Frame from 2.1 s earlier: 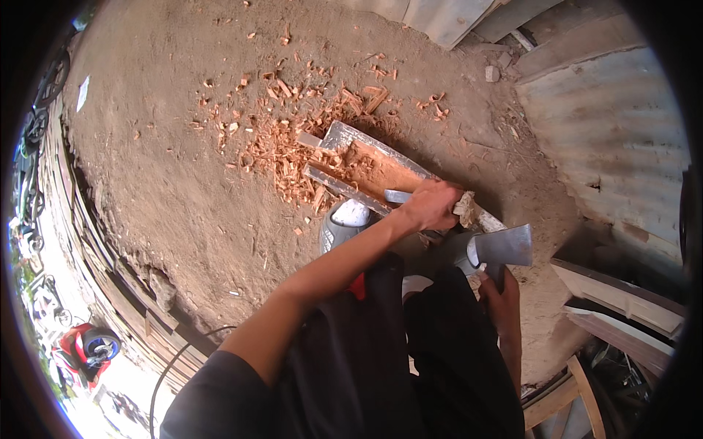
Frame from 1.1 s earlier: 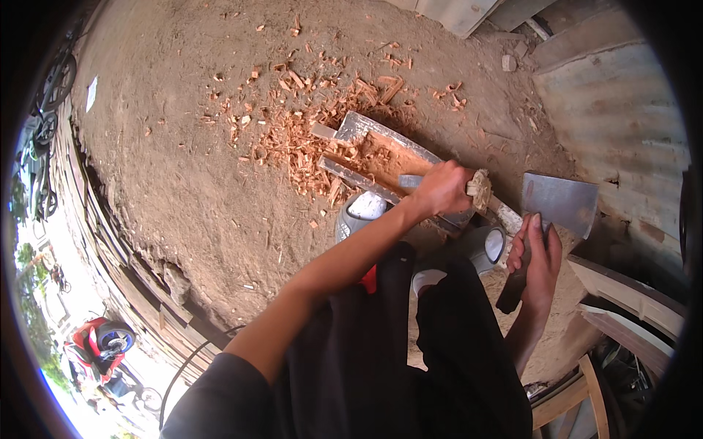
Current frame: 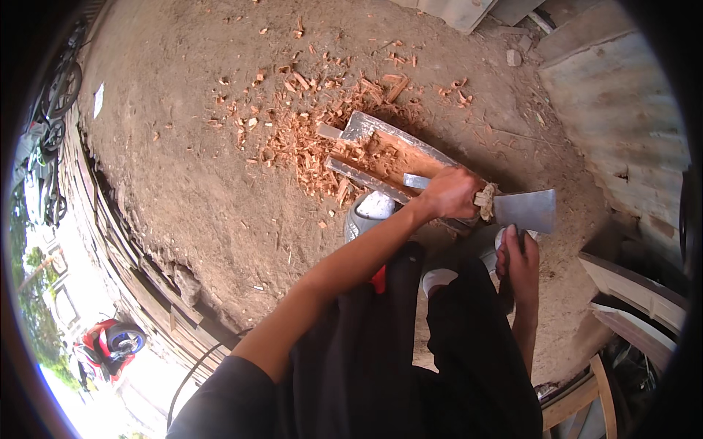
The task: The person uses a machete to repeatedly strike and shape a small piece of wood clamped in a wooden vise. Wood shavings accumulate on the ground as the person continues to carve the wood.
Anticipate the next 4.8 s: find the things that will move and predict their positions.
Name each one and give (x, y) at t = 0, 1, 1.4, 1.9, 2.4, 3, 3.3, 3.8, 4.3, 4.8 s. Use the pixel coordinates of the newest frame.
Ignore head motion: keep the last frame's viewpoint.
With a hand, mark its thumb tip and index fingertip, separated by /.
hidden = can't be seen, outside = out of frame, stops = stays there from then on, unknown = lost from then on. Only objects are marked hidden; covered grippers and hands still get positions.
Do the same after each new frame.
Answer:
steel hatchet with dark wooden handle: (516, 217) (525, 217) (534, 224) (509, 224) (531, 227) (523, 227) (516, 216) (536, 223) (545, 229) (537, 227)
left hand: (468, 205)/(472, 194) (465, 208)/(463, 200) (464, 209)/(463, 201) (462, 206)/(463, 197) (462, 207)/(463, 196) (460, 206)/(463, 195) (460, 209)/(460, 198) (455, 203)/(455, 193) (463, 203)/(462, 194) (471, 203)/(475, 191)
right hand: (512, 225)/(506, 246) (516, 222)/(509, 240) (519, 225)/(511, 246) (495, 227)/(493, 247) (516, 224)/(505, 244) (508, 231)/(502, 247) (509, 219)/(502, 239) (525, 228)/(512, 240) (538, 237)/(521, 247) (527, 233)/(513, 246)

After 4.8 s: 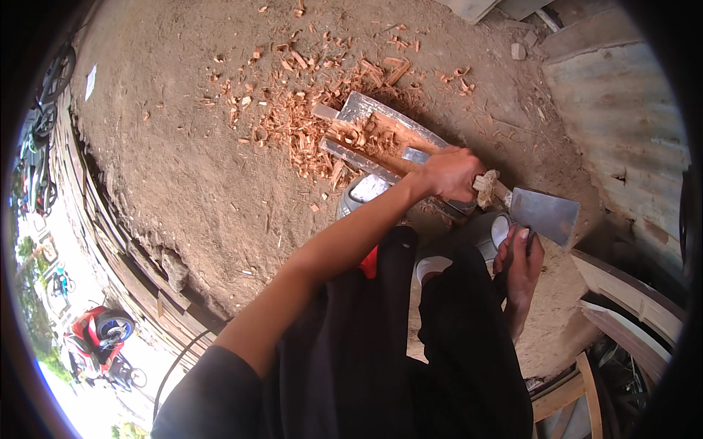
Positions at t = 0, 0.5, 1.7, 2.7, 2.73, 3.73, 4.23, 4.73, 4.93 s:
steel hatchet with dark wooden handle: (535, 219) (511, 216) (499, 211) (502, 209) (508, 209) (512, 199) (506, 198) (516, 194) (498, 194)
chisel with frayed wooden handle: (451, 172) (447, 173) (437, 171) (433, 166) (433, 166) (436, 166) (437, 165) (434, 161) (430, 162)
left hand: (467, 192)/(471, 180) (460, 191)/(462, 182) (450, 189)/(451, 179) (445, 182)/(450, 169) (445, 183)/(450, 169) (446, 183)/(456, 168) (449, 179)/(451, 168) (450, 175)/(451, 164) (448, 174)/(448, 163)
right hand: (524, 226)/(509, 238) (502, 219)/(495, 236) (490, 216)/(486, 231) (495, 213)/(491, 234) (498, 213)/(492, 234) (497, 206)/(489, 228) (496, 197)/(486, 215) (498, 197)/(491, 214) (481, 200)/(477, 216)

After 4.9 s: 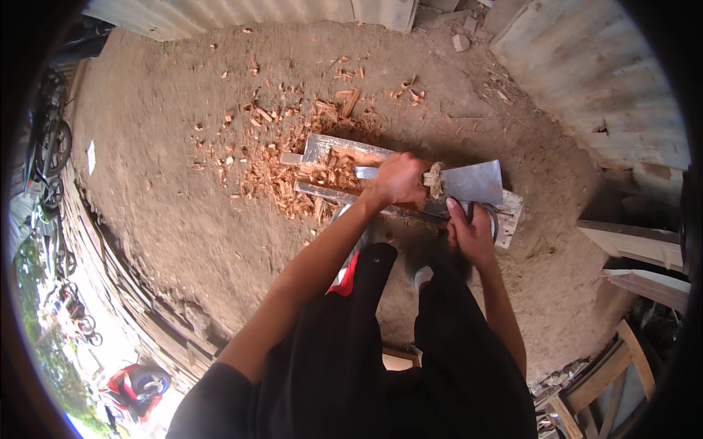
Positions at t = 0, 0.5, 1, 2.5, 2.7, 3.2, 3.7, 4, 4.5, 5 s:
steel hatchet with dark wooden handle: (470, 190) (488, 186) (482, 178) (469, 173) (471, 179) (465, 184) (493, 196) (519, 195) (499, 204) (483, 210)
chisel with frayed wooden handle: (402, 178) (400, 172) (398, 172) (392, 176) (395, 173) (391, 180) (412, 191) stops
left hand: (421, 185)/(420, 174) (418, 180)/(417, 171) (418, 177)/(419, 167) (415, 183)/(416, 170) (416, 185)/(416, 172) (412, 198)/(411, 183) (429, 207)/(431, 196) (437, 205)/(436, 194) (436, 198)/(434, 189) (432, 203)/(431, 193)
right hand: (453, 201)/(455, 217) (466, 188)/(462, 212) (461, 188)/(459, 208) (457, 187)/(459, 208) (457, 186)/(455, 206) (453, 198)/(456, 219) (487, 204)/(483, 225) (512, 204)/(504, 224) (480, 219)/(482, 236) (475, 216)/(475, 233)

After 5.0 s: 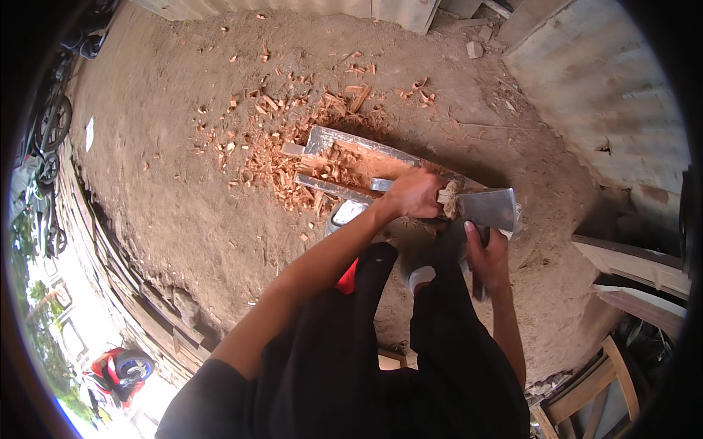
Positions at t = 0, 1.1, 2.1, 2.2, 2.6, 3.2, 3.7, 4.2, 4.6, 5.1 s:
steel hatchet with dark wooden handle: (484, 216) (501, 217) (501, 214) (481, 208) (490, 195) (481, 201) (479, 211) (500, 218) (486, 208) (485, 203)
left hand: (434, 205)/(434, 195) (419, 199)/(418, 189) (424, 196)/(420, 188) (425, 196)/(421, 188) (425, 197)/(419, 189) (423, 197)/(420, 188) (427, 202)/(425, 191) (422, 200)/(421, 190) (422, 201)/(423, 190) (416, 202)/(417, 191)
right hand: (477, 222)/(474, 239) (480, 220)/(475, 240) (473, 219)/(474, 235) (469, 213)/(471, 230) (476, 203)/(475, 221) (466, 208)/(469, 228) (469, 212)/(469, 233) (471, 222)/(471, 237) (466, 212)/(466, 227) (469, 214)/(471, 231)

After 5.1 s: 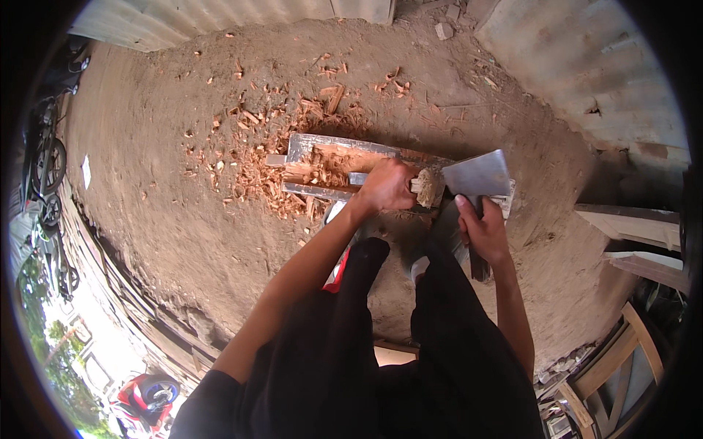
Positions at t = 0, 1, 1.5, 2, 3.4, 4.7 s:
steel hatchet with dark wooden handle: (475, 184) (462, 179) (461, 197) (478, 173) (476, 171) (489, 169)
chisel with frayed wooden handle: (397, 183) (388, 180) (390, 178) (390, 177) (391, 179) (390, 170)
left hand: (407, 194)/(406, 183) (403, 189)/(405, 175) (403, 188)/(405, 174) (403, 186)/(404, 174) (413, 187)/(413, 172) (414, 177)/(411, 158)
right hand: (460, 198)/(465, 215) (447, 197)/(453, 208) (448, 203)/(452, 205) (459, 189)/(464, 210) (465, 184)/(469, 205) (477, 168)/(468, 187)

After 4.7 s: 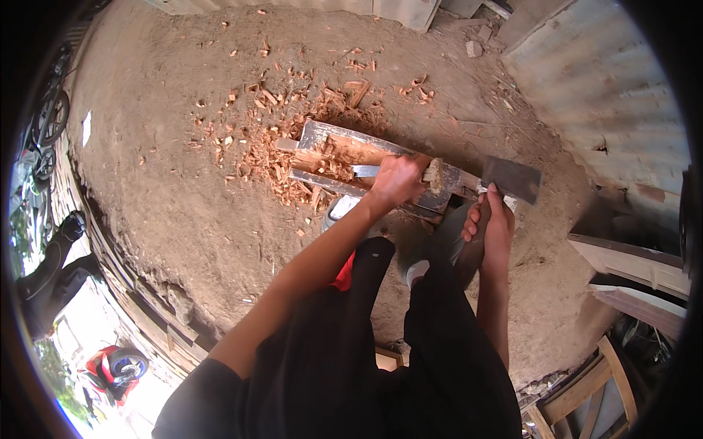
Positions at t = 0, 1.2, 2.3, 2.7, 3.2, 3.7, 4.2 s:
steel hatchet with dark wooden handle: (500, 187) (470, 190) (478, 214) (492, 205) (515, 229) (483, 236) (440, 234)
chisel with frayed wooden handle: (400, 173) (399, 181) (363, 175) (386, 186) (393, 182) stops
left hand: (422, 183)/(422, 164) (418, 191)/(418, 179) (393, 172)/(387, 167) (406, 198)/(406, 181) (409, 196)/(422, 171) (414, 204)/(408, 195) (405, 206)/(402, 196)
right hand: (489, 184)/(477, 201) (465, 194)/(455, 215) (473, 217)/(461, 232) (490, 213)/(477, 221) (520, 240)/(511, 248) (483, 257)/(471, 259) (438, 253)/(430, 256)

